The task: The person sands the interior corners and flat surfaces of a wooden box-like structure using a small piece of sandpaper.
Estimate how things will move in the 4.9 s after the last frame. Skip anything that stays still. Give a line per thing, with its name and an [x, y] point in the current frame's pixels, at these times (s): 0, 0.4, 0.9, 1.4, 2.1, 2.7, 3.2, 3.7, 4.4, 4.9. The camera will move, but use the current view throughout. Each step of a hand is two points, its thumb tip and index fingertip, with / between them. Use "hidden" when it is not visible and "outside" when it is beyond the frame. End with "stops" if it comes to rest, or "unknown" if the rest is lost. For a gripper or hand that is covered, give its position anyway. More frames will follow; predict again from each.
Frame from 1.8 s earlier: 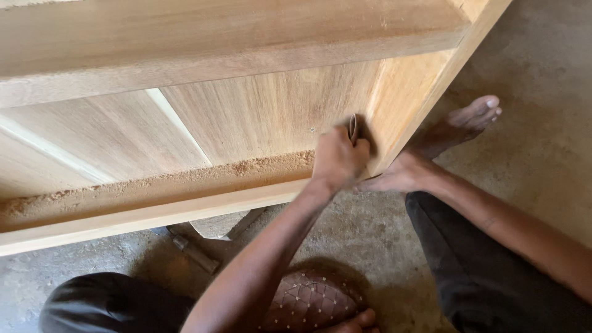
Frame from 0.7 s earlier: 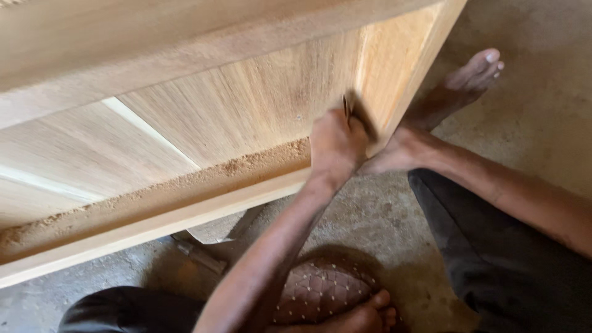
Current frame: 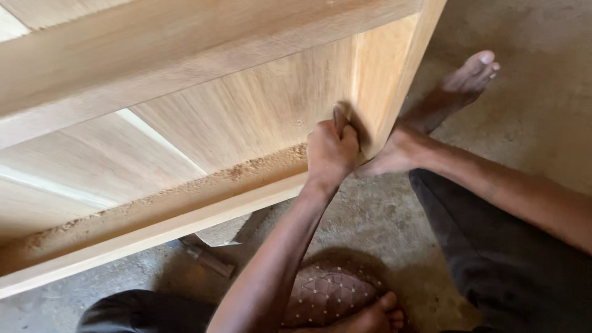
folded brown sandpaper: [339, 118] [350, 89] [343, 116] [341, 107] [337, 110] [335, 122] [337, 107] [338, 130] [349, 139] [326, 134]
left hand: [345, 120]/[352, 137] [353, 109]/[357, 130] [349, 110]/[357, 124] [347, 125]/[353, 131] [354, 125]/[359, 113] [346, 132]/[354, 128] [348, 125]/[353, 125] [345, 138]/[347, 139] [359, 137]/[356, 139] [332, 133]/[332, 136]
right hand: [354, 169]/[348, 134] [357, 178]/[354, 148] [353, 157]/[357, 156] [361, 170]/[357, 141] [358, 184]/[352, 150] [359, 175]/[351, 128] [360, 177]/[357, 147] [363, 171]/[360, 145] [474, 217]/[504, 225] [565, 220]/outside

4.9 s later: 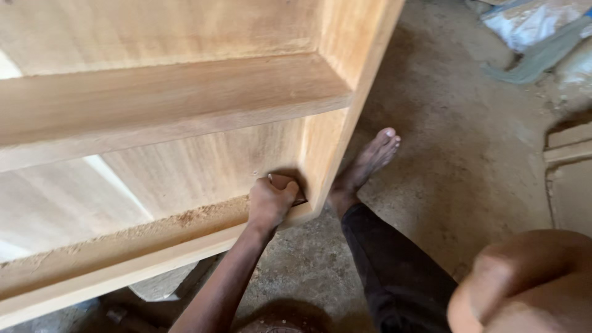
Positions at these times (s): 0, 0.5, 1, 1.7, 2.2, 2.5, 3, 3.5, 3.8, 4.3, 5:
folded brown sandpaper: [288, 186] [290, 188] [290, 187] [294, 183] [298, 176] [302, 168] [300, 180] [299, 154] [297, 173] [305, 156] [293, 170]
left hand: [293, 185]/[293, 188] [297, 188]/[298, 191] [299, 189]/[299, 185] [304, 196]/[300, 193] [305, 191]/[300, 179] [307, 184]/[308, 169] [306, 188]/[313, 173] [307, 176]/[314, 173] [308, 183]/[309, 166] [313, 174]/[318, 165] [305, 186]/[303, 163]
right hand: [470, 256]/[494, 257] [470, 250]/[504, 247] [468, 244]/[518, 233] [321, 146]/[319, 152] [322, 152]/[325, 157] [323, 154]/[322, 151] [327, 148]/[323, 141] [326, 148]/[326, 155] [328, 147]/[324, 141] stops

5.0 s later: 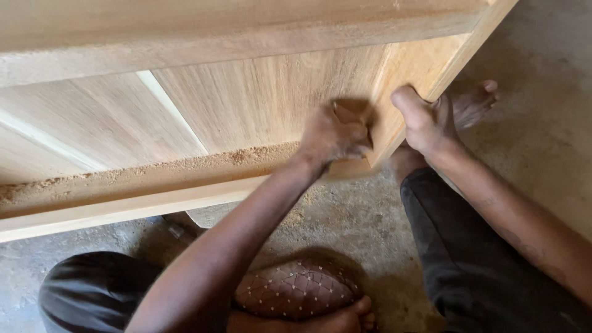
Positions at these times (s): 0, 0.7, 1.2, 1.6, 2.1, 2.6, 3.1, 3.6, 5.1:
folded brown sandpaper: [350, 117] [358, 125] [358, 131] [355, 133] [364, 114] [355, 136] [368, 113] [357, 128] [359, 121]
left hand: [361, 137]/[362, 111] [360, 133]/[365, 139] [358, 139]/[366, 148] [361, 138]/[369, 132] [364, 131]/[374, 136] [360, 136]/[366, 142] [356, 136]/[364, 109] [351, 151]/[359, 119] [352, 134]/[360, 125]
right hand: [401, 97]/[393, 93] [398, 96]/[393, 91] [403, 94]/[395, 93] [411, 88]/[407, 75] [401, 93]/[399, 104] [406, 91]/[400, 95] [404, 92]/[396, 100] [405, 91]/[398, 78] [402, 94]/[394, 84]

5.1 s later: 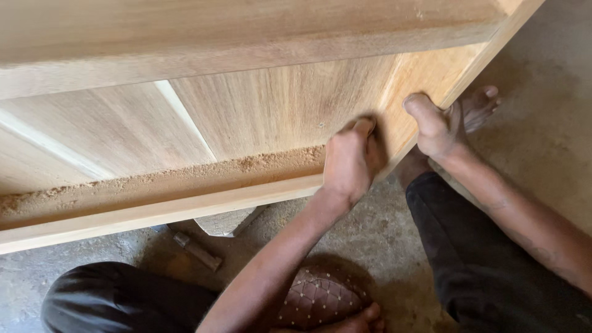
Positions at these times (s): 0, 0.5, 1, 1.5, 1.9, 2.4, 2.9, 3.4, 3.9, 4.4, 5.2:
folded brown sandpaper: [369, 125] [370, 132] [379, 120] [369, 137] [375, 134] [386, 107] [381, 111] [372, 118] [371, 135] [372, 132] [385, 128]
left hand: [362, 138]/[371, 129] [366, 162]/[371, 133] [358, 151]/[374, 122] [373, 161]/[374, 135] [371, 153]/[382, 131] [368, 141]/[386, 112] [360, 135]/[383, 103] [376, 138]/[375, 130] [366, 141]/[378, 126] [367, 149]/[379, 133] [373, 150]/[389, 130]
right hand: [414, 99]/[405, 88] [419, 96]/[409, 76] [416, 96]/[410, 93] [423, 99]/[414, 88] [423, 104]/[414, 96] [418, 100]/[422, 86] [426, 89]/[440, 60] [407, 95]/[406, 99] [420, 101]/[413, 78] [417, 101]/[410, 80] [422, 96]/[434, 66]

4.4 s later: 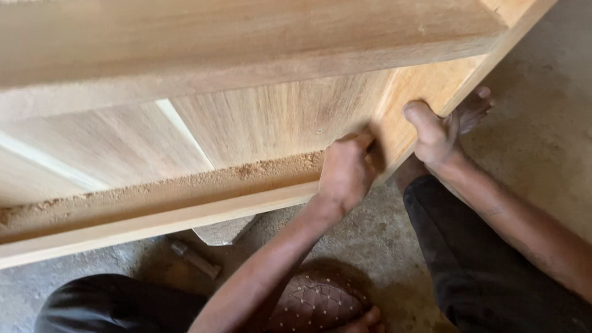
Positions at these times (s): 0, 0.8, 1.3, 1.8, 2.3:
folded brown sandpaper: [369, 142] [382, 138] [398, 123] [320, 203] [333, 234]
left hand: [364, 159]/[376, 143] [370, 160]/[386, 140] [377, 161]/[394, 137] [306, 221]/[323, 190] [333, 241]/[331, 222]
right hand: [414, 111]/[407, 90] [419, 106]/[430, 76] [420, 109]/[410, 111] [427, 123]/[430, 110] [405, 223]/[398, 191]

